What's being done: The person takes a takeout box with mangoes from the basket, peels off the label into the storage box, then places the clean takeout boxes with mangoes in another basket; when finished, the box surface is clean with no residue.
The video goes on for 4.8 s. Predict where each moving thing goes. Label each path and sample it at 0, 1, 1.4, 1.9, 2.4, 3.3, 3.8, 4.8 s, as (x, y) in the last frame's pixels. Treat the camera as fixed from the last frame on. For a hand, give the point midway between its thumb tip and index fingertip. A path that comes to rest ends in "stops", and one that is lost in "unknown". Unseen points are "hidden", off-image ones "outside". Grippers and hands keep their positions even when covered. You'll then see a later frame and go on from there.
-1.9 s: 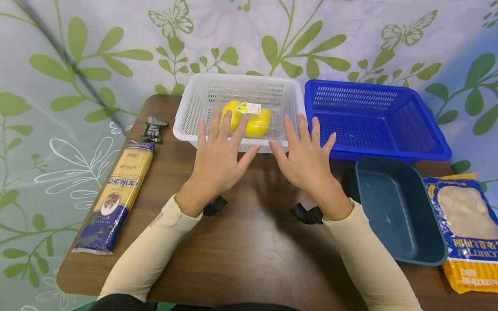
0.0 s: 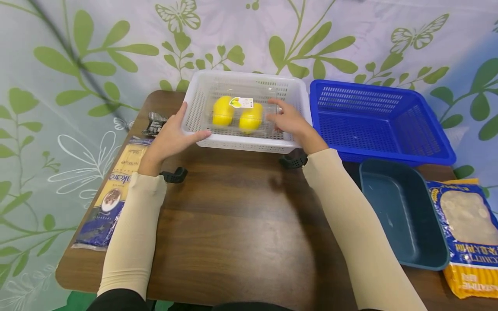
clear plastic takeout box with two mangoes: (243, 113) (243, 113) (243, 114) (249, 110) (257, 107) (267, 132) (278, 170) (267, 190)
white and yellow sticker label: (241, 103) (241, 103) (242, 103) (247, 98) (258, 94) (268, 124) (281, 161) (268, 184)
right hand: (270, 106) (271, 110) (273, 110) (281, 105) (297, 104) (321, 136) (332, 175) (313, 196)

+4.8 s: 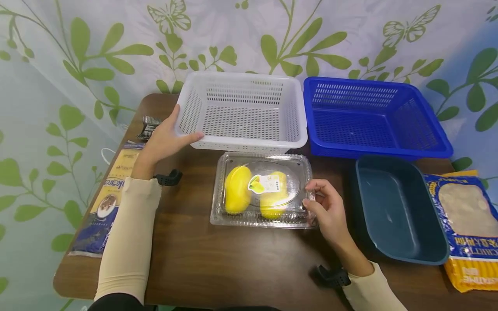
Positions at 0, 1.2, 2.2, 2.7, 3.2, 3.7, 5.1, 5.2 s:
left hand: (191, 116) (222, 157) (229, 186) stops
right hand: (310, 195) (308, 196) (308, 196) (307, 197) (305, 188) (277, 189) stops

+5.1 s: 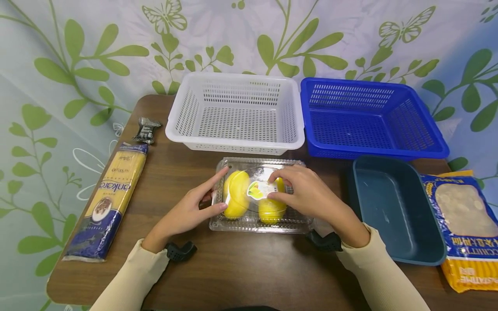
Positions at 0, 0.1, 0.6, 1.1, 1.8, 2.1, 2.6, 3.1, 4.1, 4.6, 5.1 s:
white and yellow sticker label: (261, 190) (261, 190) (261, 190) (262, 190) (279, 182) (307, 177) (370, 185) (376, 204) (374, 208) stops
right hand: (273, 191) (272, 192) (273, 192) (274, 194) (295, 187) (322, 183) (385, 192) (390, 209) (393, 212) (424, 192) (427, 159)

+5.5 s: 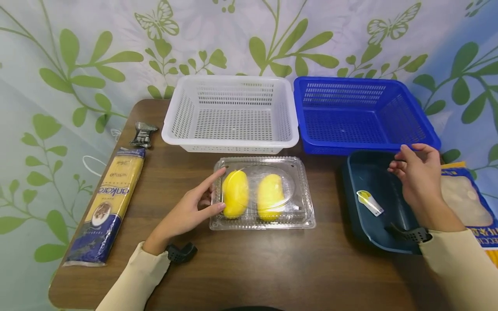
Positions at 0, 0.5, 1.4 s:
clear plastic takeout box with two mangoes: (262, 192) (263, 197) (281, 169)
left hand: (227, 188) (228, 192) (235, 159)

